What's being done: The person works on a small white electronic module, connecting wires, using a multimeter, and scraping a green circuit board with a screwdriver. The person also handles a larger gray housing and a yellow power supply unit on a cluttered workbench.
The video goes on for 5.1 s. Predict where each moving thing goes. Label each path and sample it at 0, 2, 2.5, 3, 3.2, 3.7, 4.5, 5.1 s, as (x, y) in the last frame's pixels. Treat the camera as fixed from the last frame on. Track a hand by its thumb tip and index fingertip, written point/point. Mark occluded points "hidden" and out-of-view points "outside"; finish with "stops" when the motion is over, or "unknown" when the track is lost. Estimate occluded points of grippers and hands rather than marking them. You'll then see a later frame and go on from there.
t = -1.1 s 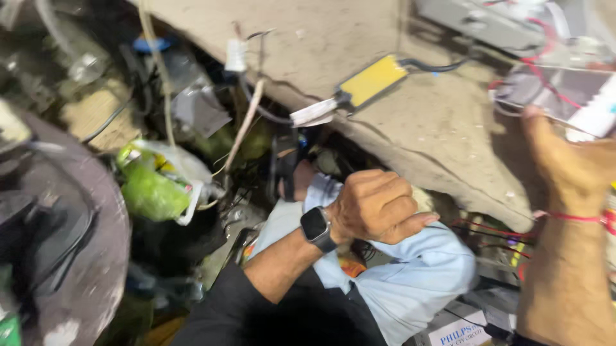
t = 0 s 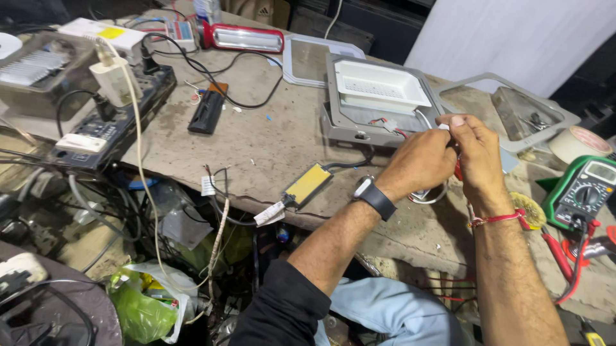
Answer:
white plastic driver casing: (438, 159) hidden (446, 147) (449, 141) (445, 147) (458, 139) stops
left hand: (455, 151)/(445, 155) (488, 200)/(462, 180) (485, 175)/(477, 164) (479, 172)/(471, 164) (472, 170)/(469, 159) (485, 162)/(468, 167) (516, 181)/(471, 167) (512, 187)/(466, 171)

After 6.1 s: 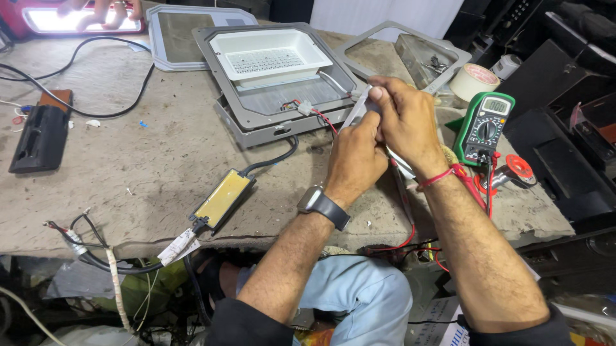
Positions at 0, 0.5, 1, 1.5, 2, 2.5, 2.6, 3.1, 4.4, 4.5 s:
white plastic driver casing: (361, 111) (356, 136) (350, 162) (357, 174) (338, 200) (319, 153) (316, 142) (341, 170) (330, 169) (330, 168)
gray potted driver module with wires: hidden hidden (352, 164) (356, 164) (339, 203) (322, 161) hidden hidden hidden hidden
left hand: (380, 144)/(377, 132) (373, 138)/(357, 136) (360, 155)/(332, 127) (351, 186)/(340, 172) (348, 215)/(333, 176) (315, 168)/(305, 133) (316, 152)/(306, 121) (371, 106)/(355, 107) (354, 93)/(350, 89) (367, 92)/(352, 90)
right hand: (375, 89)/(374, 79) (377, 101)/(380, 95) (386, 178)/(391, 173) (338, 244)/(345, 236) (355, 186)/(351, 163) (319, 193)/(345, 170) (319, 176)/(347, 164) (371, 141)/(364, 153) (355, 138)/(356, 162) (354, 138)/(354, 162)

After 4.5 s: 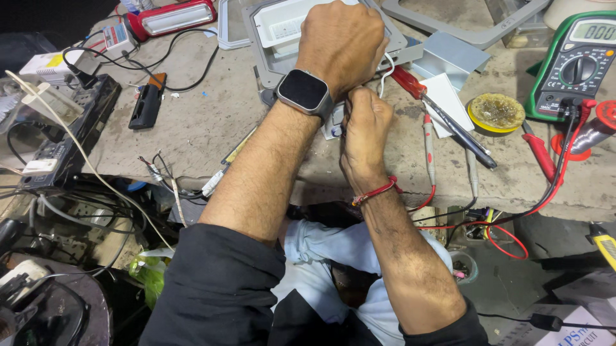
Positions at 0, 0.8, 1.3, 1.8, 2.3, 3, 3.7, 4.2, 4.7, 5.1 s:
white plastic driver casing: (335, 121) (325, 126) (326, 126) (326, 125) (327, 124) (320, 98) (326, 94) (327, 92) (328, 94) (333, 97)
left hand: (374, 37)/(357, 36) (372, 24)/(349, 27) (345, 29)/(345, 18) (345, 30)/(340, 23) (346, 42)/(340, 34) (326, 31)/(338, 61) (331, 41)/(340, 54) (334, 40)/(345, 56) (335, 41)/(345, 55) (341, 42)/(348, 60)
right hand: (357, 88)/(355, 113) (343, 87)/(335, 105) (347, 84)/(335, 102) (348, 92)/(342, 115) (344, 97)/(339, 118) (343, 74)/(340, 96) (348, 89)/(348, 119) (352, 94)/(352, 121) (355, 100)/(356, 123) (357, 107)/(356, 128)

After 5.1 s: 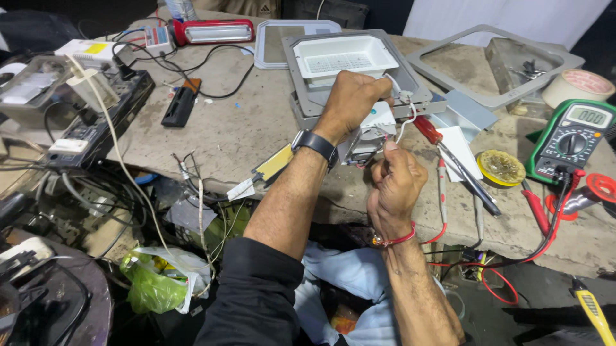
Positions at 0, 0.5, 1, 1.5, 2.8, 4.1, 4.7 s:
white plastic driver casing: (371, 133) (350, 129) (366, 133) (220, 87) (254, 106) stops
gray potted driver module with wires: (366, 146) (370, 135) (380, 156) (396, 172) hidden (349, 176) (355, 177)
left hand: (387, 87)/(389, 103) (360, 73)/(365, 88) (368, 89)/(367, 101) (162, 34)/(180, 53) (82, 162)/(108, 169) (269, 217)/(261, 206) (325, 204)/(320, 153)
right hand: (392, 145)/(388, 163) (408, 144)/(395, 157) (361, 164)/(394, 138) (409, 194)/(430, 156) unknown

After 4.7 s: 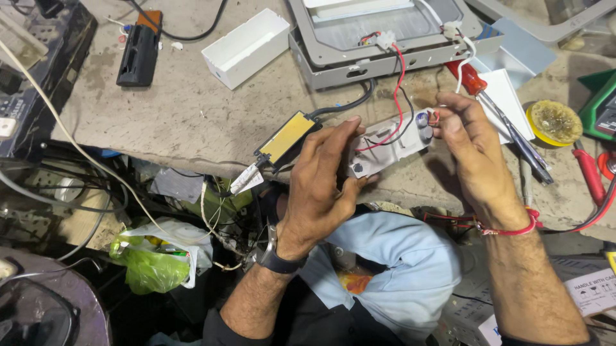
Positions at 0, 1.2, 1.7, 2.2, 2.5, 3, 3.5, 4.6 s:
gray potted driver module with wires: (390, 143) (415, 124) (418, 127) (419, 138) (418, 138) (418, 130) (410, 128) (396, 151)
left hand: (355, 180)/(353, 117) (405, 139)/(377, 107) (422, 135)/(376, 146) (410, 157)/(377, 158) (409, 152)/(381, 154) (391, 114)/(389, 111) (382, 107)/(390, 106) (366, 161)/(355, 145)
right hand: (442, 127)/(439, 99) (447, 67)/(443, 67) (464, 61)/(458, 68) (435, 72)/(438, 75) (437, 69)/(442, 77) (464, 71)/(450, 75) (440, 87)/(438, 98) (483, 96)/(466, 108)

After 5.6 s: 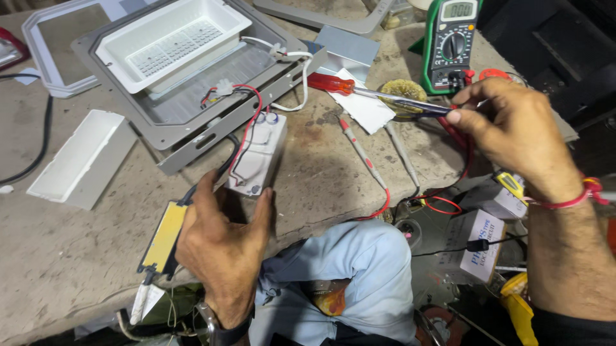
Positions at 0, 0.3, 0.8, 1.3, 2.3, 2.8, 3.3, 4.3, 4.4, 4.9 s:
gray potted driver module with wires: (258, 154) (266, 154) (266, 154) (267, 157) (269, 171) (276, 162) (281, 158) (282, 157) (272, 161) (279, 161)
dark blue tweezers: (428, 109) (481, 74) (401, 80) stops
red-handled knife: (452, 130) (452, 130) (448, 118) (457, 100) (312, 167) (314, 191) (313, 178) (323, 195) (332, 206) (451, 155)
small gray scrap of potting compound: hidden hidden hidden hidden hidden hidden hidden (293, 191) (301, 198) (407, 142)
left hand: (268, 195)/(214, 173) (283, 199)/(238, 179) (290, 211)/(241, 178) (268, 195)/(250, 178) (251, 205)/(205, 179) (277, 215)/(244, 194) (265, 217)/(256, 181) (274, 208)/(258, 186) (262, 203)/(250, 185) (271, 210)/(253, 187)
right hand: (456, 117)/(466, 107) (491, 83)/(507, 77) (464, 129)/(473, 126) (471, 115)/(483, 121) (323, 178)/(321, 163) (329, 199)/(323, 175) (286, 205)/(299, 175) (300, 197)/(316, 197) (316, 196)/(334, 196) (413, 147)/(421, 142)

